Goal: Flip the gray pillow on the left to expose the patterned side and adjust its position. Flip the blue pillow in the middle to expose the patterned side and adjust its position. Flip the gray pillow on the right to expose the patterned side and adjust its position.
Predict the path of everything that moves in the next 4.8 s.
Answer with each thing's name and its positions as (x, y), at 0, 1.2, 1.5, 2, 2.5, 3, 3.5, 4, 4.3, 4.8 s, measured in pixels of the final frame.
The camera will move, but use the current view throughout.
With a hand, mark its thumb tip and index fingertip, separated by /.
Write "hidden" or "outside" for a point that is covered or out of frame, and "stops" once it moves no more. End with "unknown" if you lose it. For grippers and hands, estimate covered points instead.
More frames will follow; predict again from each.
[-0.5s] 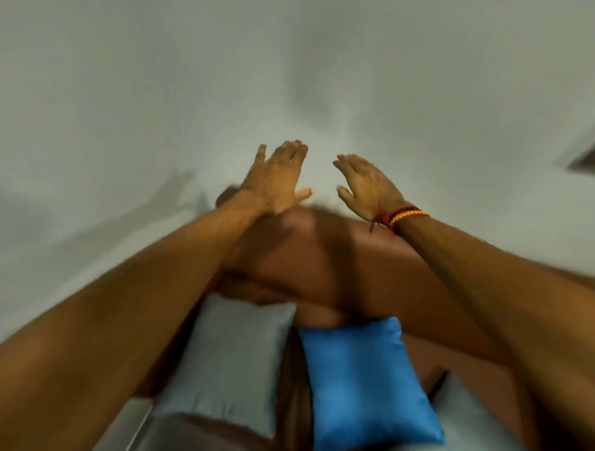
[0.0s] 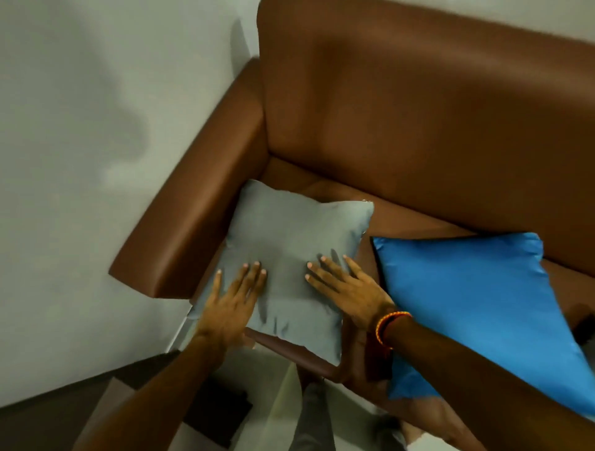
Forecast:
gray and cream floral pillow: (286, 265) (314, 168) (315, 170) (323, 145) (315, 146) stops
blue pillow with patterned side: (474, 312) (474, 312) (474, 312) (474, 312) (474, 312) (491, 307) (495, 222) (492, 214) stops
left hand: (264, 340)/(258, 267) (303, 166)/(284, 120) (310, 140)/(297, 136) (284, 124)/(267, 113) (385, 286)/(402, 277) (450, 289)/(452, 248) (525, 173)/(474, 170) outside (569, 396)/outside (580, 410)/outside
right hand: (346, 292)/(310, 271) (330, 180)/(369, 112) (331, 174)/(369, 133) (335, 164)/(381, 104) (451, 385)/(441, 319) (577, 339)/(548, 303) outside/(581, 184) outside outside outside

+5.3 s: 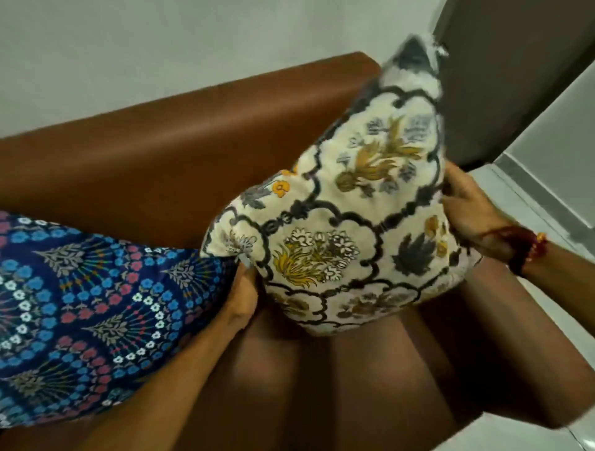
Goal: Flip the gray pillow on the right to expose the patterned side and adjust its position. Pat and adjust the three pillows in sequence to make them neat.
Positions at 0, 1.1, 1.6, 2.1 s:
blue pillow with patterned side: (79, 312) (79, 312) (79, 312) (79, 331)
gray and cream floral pillow: (349, 214) (324, 216) (346, 214) (346, 214)
left hand: (254, 246)/(264, 237) (323, 199)/(303, 158) (87, 262)/(61, 221) (12, 301)/outside
right hand: (415, 193)/(403, 161) (330, 172)/(337, 130) (95, 269)/(86, 219) (25, 296)/(22, 246)

